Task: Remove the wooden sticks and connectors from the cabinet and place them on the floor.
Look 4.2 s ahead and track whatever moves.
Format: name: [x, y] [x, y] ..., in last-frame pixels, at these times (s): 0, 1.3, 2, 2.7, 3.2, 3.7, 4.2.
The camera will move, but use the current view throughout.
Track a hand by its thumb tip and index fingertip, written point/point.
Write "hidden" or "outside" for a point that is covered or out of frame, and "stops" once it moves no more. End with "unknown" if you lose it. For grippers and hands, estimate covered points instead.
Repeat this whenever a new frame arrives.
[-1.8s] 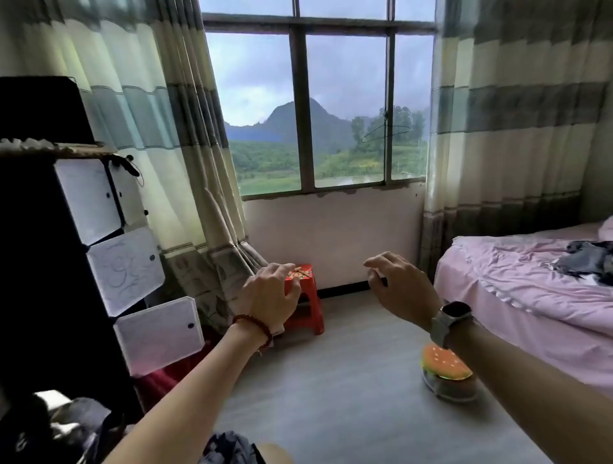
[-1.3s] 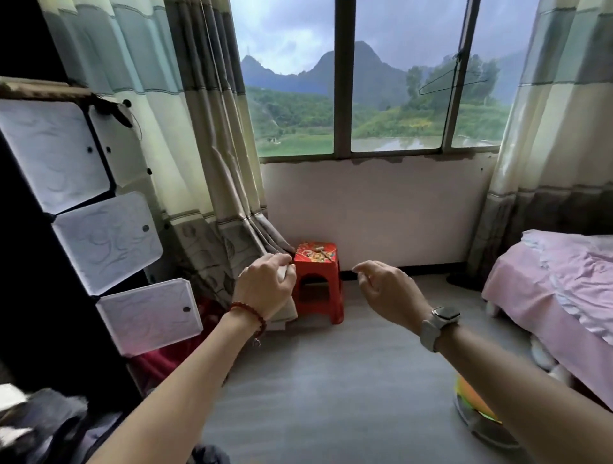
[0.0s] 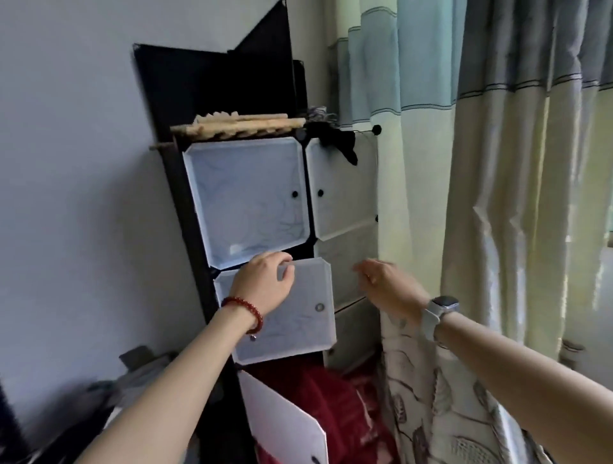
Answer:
stack of slatted wooden panels: [239, 131] [244, 134] [246, 135] [245, 125] [257, 147] [494, 215] hidden
large bunch of wooden sticks: [244, 123] [244, 122] [251, 123] [248, 116] [237, 139] [523, 229] hidden
pile of white plastic connectors: [218, 116] [221, 118] [228, 112] [230, 96] [249, 106] [478, 158] hidden
left hand: [290, 265]/[291, 260] [225, 146]/[226, 134] [218, 143]/[223, 132] [210, 137]/[223, 125] [206, 148]/[224, 149] [425, 252]/[447, 229] unknown
right hand: [359, 268]/[354, 269] [261, 134]/[260, 120] [268, 138]/[271, 125] [276, 135]/[273, 117] [299, 162]/[287, 141] [593, 269]/[578, 227] unknown

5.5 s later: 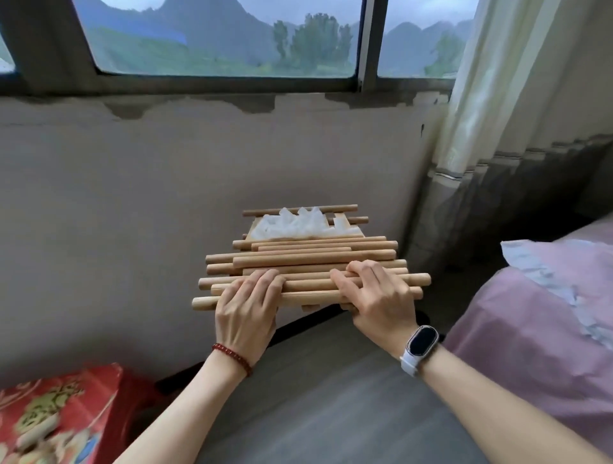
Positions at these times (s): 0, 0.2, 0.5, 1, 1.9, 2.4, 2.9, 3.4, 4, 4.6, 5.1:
stack of slatted wooden panels: [308, 263] [302, 309] [293, 373] [287, 435] [293, 449] [289, 444] stops
large bunch of wooden sticks: [310, 270] [303, 322] [293, 384] [290, 447] outside outside stops
pile of white plastic connectors: [299, 225] [295, 271] [290, 335] [283, 395] [284, 402] stops
left hand: [267, 289]/[281, 275] [268, 346]/[279, 333] [267, 406]/[275, 396] outside/[274, 459] outside outside [151, 447]/[155, 431] unknown
right hand: [357, 293]/[335, 272] [343, 345]/[321, 330] [321, 408]/[307, 393] outside/[304, 457] outside outside [234, 408]/[223, 406] unknown

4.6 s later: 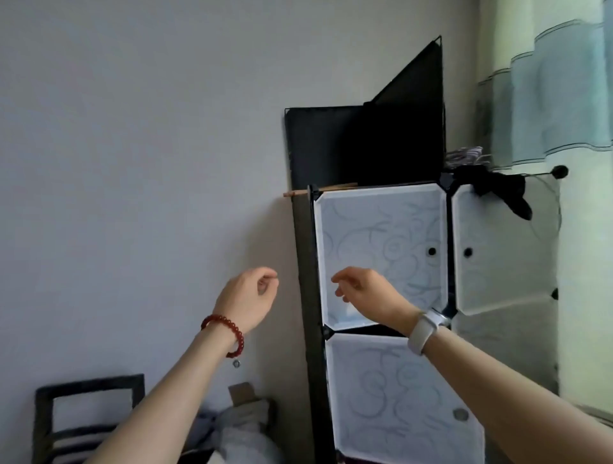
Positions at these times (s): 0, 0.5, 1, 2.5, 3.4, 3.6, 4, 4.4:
small bunch of wooden sticks: [321, 189] [321, 189] [321, 189] [284, 185] [422, 93] [555, 188] outside hidden
small bunch of wooden sticks: hidden hidden [310, 186] [297, 177] [486, 121] outside outside hidden
left hand: [272, 279]/[275, 275] [238, 225]/[241, 223] [246, 207]/[250, 203] [275, 188]/[277, 179] [386, 101]/[393, 77] [500, 174]/[515, 154] outside unknown
right hand: [344, 281]/[330, 282] [271, 227]/[266, 222] [287, 196]/[286, 182] [288, 176]/[289, 180] [509, 18]/[493, 18] outside outside unknown

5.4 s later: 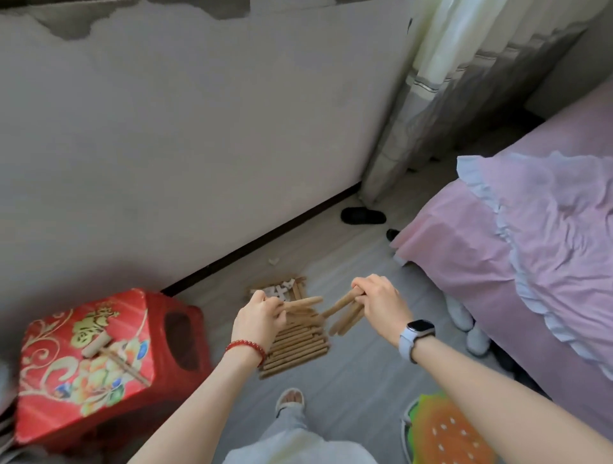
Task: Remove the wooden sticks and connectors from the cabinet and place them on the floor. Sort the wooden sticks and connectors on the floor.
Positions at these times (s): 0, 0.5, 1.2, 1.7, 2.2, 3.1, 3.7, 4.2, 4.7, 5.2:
small bunch of wooden sticks: [292, 305] [330, 249] [331, 276] [333, 283] [330, 277] stops
small bunch of wooden sticks: [347, 311] [356, 253] [344, 272] [342, 279] [342, 271] stops
small wooden mallet: [112, 356] [112, 356] [112, 356] [112, 356] [112, 356] [112, 356] [110, 356] [120, 353] [253, 290] [348, 268]
left hand: [284, 307]/[285, 302] [332, 241]/[334, 234] [338, 299]/[337, 290] [346, 307]/[337, 293] [340, 302]/[334, 294] [232, 340]/[230, 338] [121, 395]/[105, 384] [121, 392]/[110, 384] [246, 336]/[242, 335] [330, 301]/[326, 299]
right hand: [363, 293]/[355, 293] [369, 224]/[364, 223] [360, 293]/[351, 288] [352, 301]/[345, 290] [351, 298]/[346, 294] [271, 304]/[266, 309] [130, 377]/[143, 363] [152, 353]/[158, 354] [271, 297]/[279, 309] [362, 277]/[363, 282]

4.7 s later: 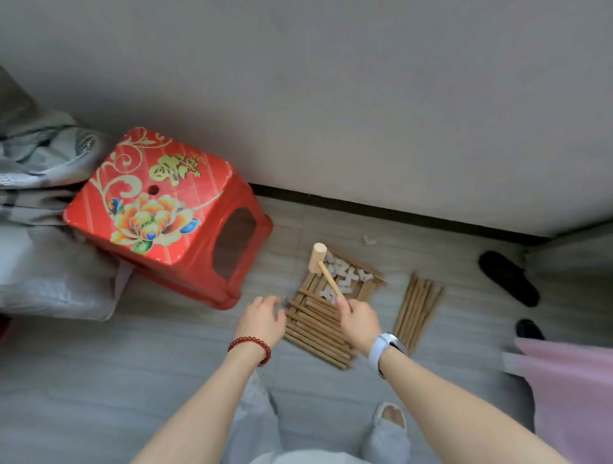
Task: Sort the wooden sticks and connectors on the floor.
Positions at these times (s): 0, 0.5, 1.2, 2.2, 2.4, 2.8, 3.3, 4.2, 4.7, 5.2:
large bunch of wooden sticks: [319, 332] [319, 332] [319, 332] [317, 327] [317, 328] [315, 331] [311, 335] [289, 354] [290, 356] [285, 352]
small wooden mallet: [326, 271] [471, 344] [386, 318] [379, 333] stops
left hand: [278, 307]/[277, 300] [399, 355]/[395, 346] [349, 336]/[348, 317] [338, 353]/[332, 322] [334, 354]/[327, 325] [332, 347]/[304, 330] [303, 332]/[298, 332] [291, 352]/[269, 362] [293, 348]/[267, 339] [293, 332]/[277, 322]
right hand: [338, 294]/[336, 315] [462, 363]/[456, 368] [383, 330]/[384, 330] [338, 336]/[344, 305] [336, 334]/[340, 308] [332, 337]/[336, 324] [323, 346]/[322, 336] [307, 376]/[296, 364] [322, 356]/[312, 340] [344, 315]/[339, 306]

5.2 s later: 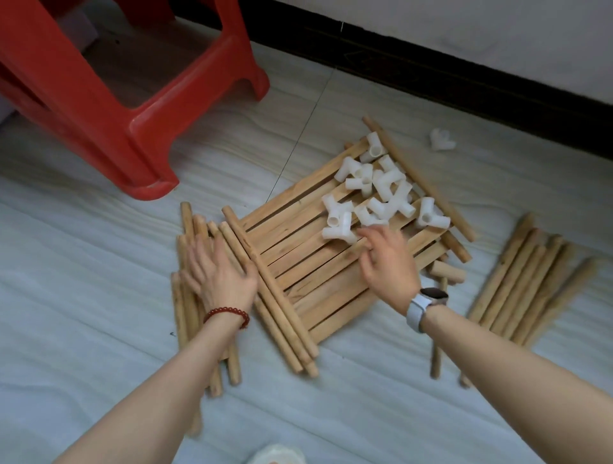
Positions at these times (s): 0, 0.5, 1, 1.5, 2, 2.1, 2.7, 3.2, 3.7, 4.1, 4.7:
large bunch of wooden sticks: [218, 297] [221, 266] stops
pile of white plastic connectors: [378, 199] [378, 199] [375, 204] [373, 223] [472, 330] [511, 352] [544, 424] [537, 397] stops
white plastic connector: [442, 141] [442, 141] [442, 141] [442, 141] [442, 141] [442, 141] [442, 141] [442, 141] [442, 141] [433, 139] [466, 179]
pair of white plastic connectors: [362, 158] [362, 158] [362, 158] [362, 158] [362, 158] [362, 158] [362, 158] [362, 158] [370, 147] [368, 149] [387, 160]
left hand: [246, 261]/[216, 229] [367, 243]/[364, 172] [371, 238]/[363, 170] [367, 241]/[364, 210] [467, 344]/[470, 312] [507, 368]/[508, 331] [537, 437]/[546, 399] [433, 237]/[435, 224] [383, 172]/[382, 149] [380, 169]/[375, 157] [391, 169]/[391, 159]
right hand: [364, 246]/[356, 228] [366, 215]/[391, 162] [369, 203]/[382, 176] [379, 213]/[384, 205] [483, 319]/[492, 313] [530, 348]/[535, 340] [579, 433]/[567, 409] [492, 273]/[485, 257] [441, 167]/[444, 148] [429, 156]/[429, 136] [478, 183]/[468, 174]

